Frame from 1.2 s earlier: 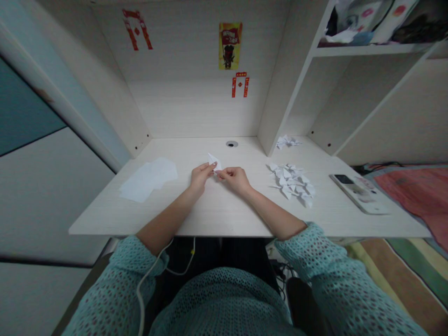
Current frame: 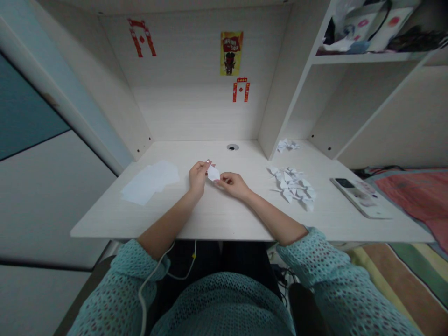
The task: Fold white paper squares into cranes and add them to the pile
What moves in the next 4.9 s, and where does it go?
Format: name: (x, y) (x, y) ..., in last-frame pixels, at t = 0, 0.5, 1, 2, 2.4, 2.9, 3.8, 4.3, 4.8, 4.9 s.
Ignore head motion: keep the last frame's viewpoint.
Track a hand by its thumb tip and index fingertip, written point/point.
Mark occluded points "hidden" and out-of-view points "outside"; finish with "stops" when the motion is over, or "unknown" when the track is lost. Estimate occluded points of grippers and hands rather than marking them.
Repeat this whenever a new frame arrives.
partly folded white paper crane: (213, 174) (223, 179) (223, 168) (222, 167) (222, 167) (225, 165) (226, 164) stops
left hand: (211, 163)/(211, 167) (222, 169)/(220, 162) (220, 167)/(221, 172) (217, 166)/(217, 165) (218, 166)/(217, 161) (221, 168)/(221, 165) (220, 167)/(221, 165) (221, 167)/(219, 161) stops
right hand: (216, 181)/(216, 184) (222, 173)/(224, 173) (231, 165)/(239, 162) (224, 172)/(221, 168) (226, 168)/(224, 169) (227, 166)/(225, 167) (229, 166)/(227, 166) stops

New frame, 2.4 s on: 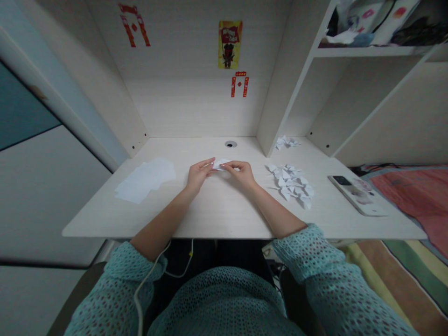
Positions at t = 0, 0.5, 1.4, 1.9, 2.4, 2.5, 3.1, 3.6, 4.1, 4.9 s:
right hand: (224, 166)/(222, 167) (225, 164)/(223, 164) (227, 163)/(225, 163) (226, 164)/(225, 161) (226, 164)/(226, 162) (226, 164)/(226, 162) (227, 162)/(228, 161) (227, 163)/(228, 160) (228, 162)/(229, 160) (225, 165)/(226, 162)

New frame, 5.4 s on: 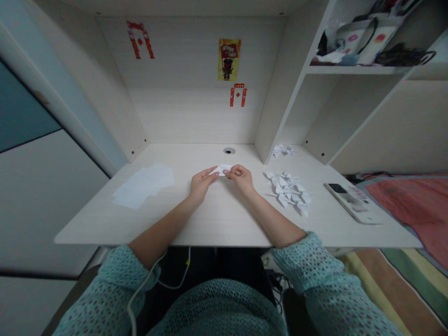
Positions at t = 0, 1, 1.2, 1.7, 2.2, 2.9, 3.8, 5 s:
left hand: (219, 174)/(216, 167) (219, 173)/(217, 165) (217, 173)/(216, 165) (218, 173)/(216, 165) (221, 174)/(223, 175) (218, 172)/(215, 167) (218, 174)/(219, 167) (217, 172)/(218, 171)
right hand: (224, 172)/(232, 174) (229, 168)/(237, 173) (229, 167)/(235, 172) (227, 170)/(236, 169) (228, 172)/(224, 172) (222, 173)/(221, 168) (222, 173)/(220, 170) (223, 172)/(222, 172)

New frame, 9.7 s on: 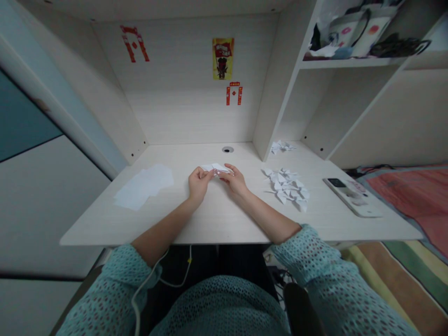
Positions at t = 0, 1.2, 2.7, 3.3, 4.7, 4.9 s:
left hand: (215, 171)/(202, 179) (211, 169)/(199, 177) (213, 171)/(211, 160) (215, 173)/(215, 167) stops

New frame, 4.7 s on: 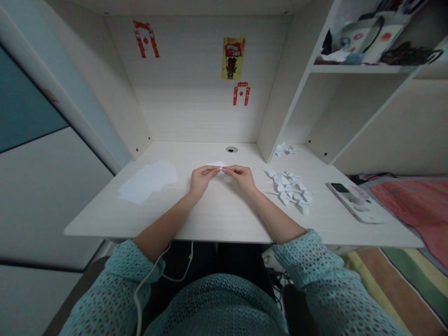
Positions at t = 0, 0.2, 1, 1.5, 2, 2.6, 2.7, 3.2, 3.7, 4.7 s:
left hand: (220, 170)/(219, 168) (220, 170)/(220, 167) (221, 170)/(220, 167) (220, 170)/(219, 167) (220, 170)/(217, 164) (217, 168)/(208, 172) (217, 169)/(209, 172) (217, 169)/(206, 174) (215, 171)/(209, 168) (219, 168)/(216, 164)
right hand: (225, 171)/(223, 169) (226, 170)/(224, 168) (227, 169)/(226, 167) (226, 170)/(227, 168) (226, 169)/(227, 165) (228, 167)/(226, 160) (226, 169)/(225, 160) (223, 173)/(222, 166) (220, 175)/(222, 165) (224, 171)/(225, 163)

